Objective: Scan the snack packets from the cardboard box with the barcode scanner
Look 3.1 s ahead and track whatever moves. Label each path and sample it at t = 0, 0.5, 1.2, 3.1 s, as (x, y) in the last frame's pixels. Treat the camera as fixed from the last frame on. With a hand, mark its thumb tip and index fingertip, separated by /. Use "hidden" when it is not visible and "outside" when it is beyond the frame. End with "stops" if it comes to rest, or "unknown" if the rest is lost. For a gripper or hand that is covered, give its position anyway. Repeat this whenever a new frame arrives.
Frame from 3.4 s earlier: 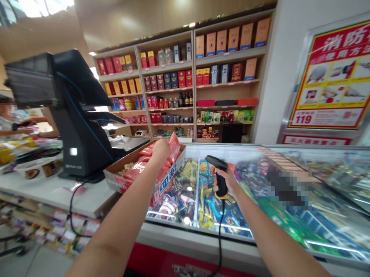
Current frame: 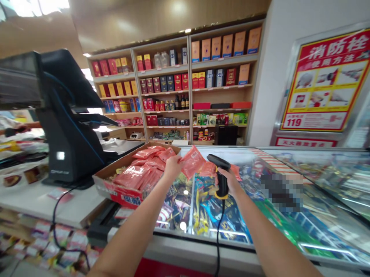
red snack packet: (191, 162) (189, 168) (191, 168) (207, 167)
left hand: (180, 161)/(183, 161) (183, 170)/(186, 172) (184, 170)/(186, 171) (167, 150)/(163, 151)
right hand: (217, 168)/(214, 170) (209, 177)/(209, 177) (212, 172)/(212, 173) (224, 164)/(222, 166)

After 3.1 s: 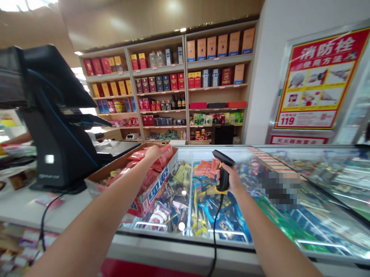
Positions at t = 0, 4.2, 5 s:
black and yellow barcode scanner: (223, 168) (227, 167) (211, 176)
red snack packet: (164, 152) (208, 165) hidden
red snack packet: hidden (173, 146) (189, 168)
left hand: (164, 151)/(160, 152) (171, 146)/(169, 146) (187, 171)/(185, 165)
right hand: (221, 163)/(219, 166) (225, 162)/(222, 164) (207, 178)/(207, 179)

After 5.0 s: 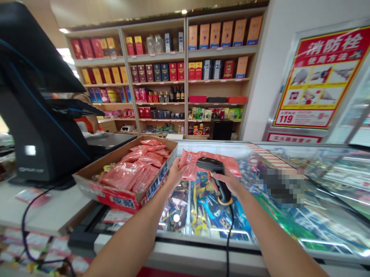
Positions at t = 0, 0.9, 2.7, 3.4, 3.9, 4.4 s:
black and yellow barcode scanner: (216, 173) (216, 173) (246, 164) (245, 167) (244, 166) (240, 168)
red snack packet: (190, 164) (190, 164) (207, 158) stops
right hand: (211, 175)/(210, 176) (211, 174)/(211, 177) (244, 160)/(239, 164) (243, 161)/(238, 164) (241, 162)/(238, 166) (237, 163)/(233, 167)

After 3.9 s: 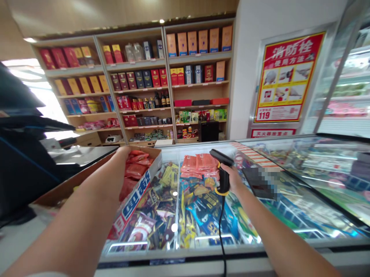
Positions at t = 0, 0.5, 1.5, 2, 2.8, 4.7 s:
black and yellow barcode scanner: (223, 168) (219, 171) (207, 179) (214, 175) (226, 164) (218, 171)
red snack packet: hidden (159, 149) (174, 168) (175, 169) (188, 158) (192, 163)
right hand: (219, 164)/(218, 168) (215, 167)/(213, 170) (204, 185)/(204, 186) (209, 174)/(207, 175) (223, 161)/(222, 164) (213, 168)/(212, 173)

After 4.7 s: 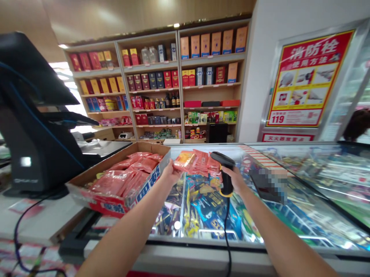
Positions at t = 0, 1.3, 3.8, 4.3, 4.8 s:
black and yellow barcode scanner: (225, 169) (200, 172) (203, 168) (209, 167) (203, 171)
red snack packet with yellow patch: (184, 161) (172, 171) (182, 165) (182, 165) hidden
red snack packet: hidden hidden hidden (174, 139) (177, 150)
left hand: (174, 158)/(177, 158) (182, 173)/(187, 174) unknown
right hand: (220, 167)/(219, 171) (196, 177)/(198, 178) (198, 175)/(197, 173) (203, 170)/(203, 171) (200, 174)/(199, 173)

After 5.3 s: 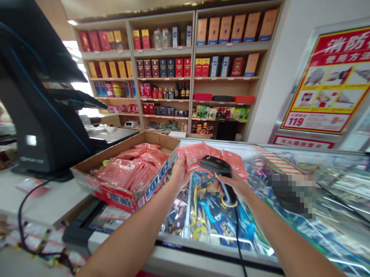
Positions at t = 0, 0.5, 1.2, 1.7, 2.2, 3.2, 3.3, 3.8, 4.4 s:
black and yellow barcode scanner: (220, 172) (218, 174) (225, 168) (225, 168) (223, 169) (225, 169) (225, 169) (223, 172) (227, 167)
red snack packet: (193, 156) (189, 153) (185, 156) (197, 160) (194, 160) hidden hidden hidden hidden
red snack packet: hidden hidden hidden hidden (155, 153) (193, 163) (193, 164) (192, 164) (187, 153)
left hand: (185, 152)/(191, 153) (180, 151)/(186, 152) (177, 156)/(180, 152) (196, 157)/(193, 154) (159, 138)/(153, 141) (193, 169)/(190, 163) (193, 170)/(190, 163) (192, 169)/(190, 165) (185, 156)/(183, 156)
right hand: (216, 177)/(211, 171) (214, 179)/(213, 178) (219, 170)/(217, 171) (218, 170)/(218, 171) (217, 171)/(215, 170) (220, 174)/(215, 169) (220, 175)/(214, 168) (218, 177)/(216, 175) (221, 170)/(219, 169)

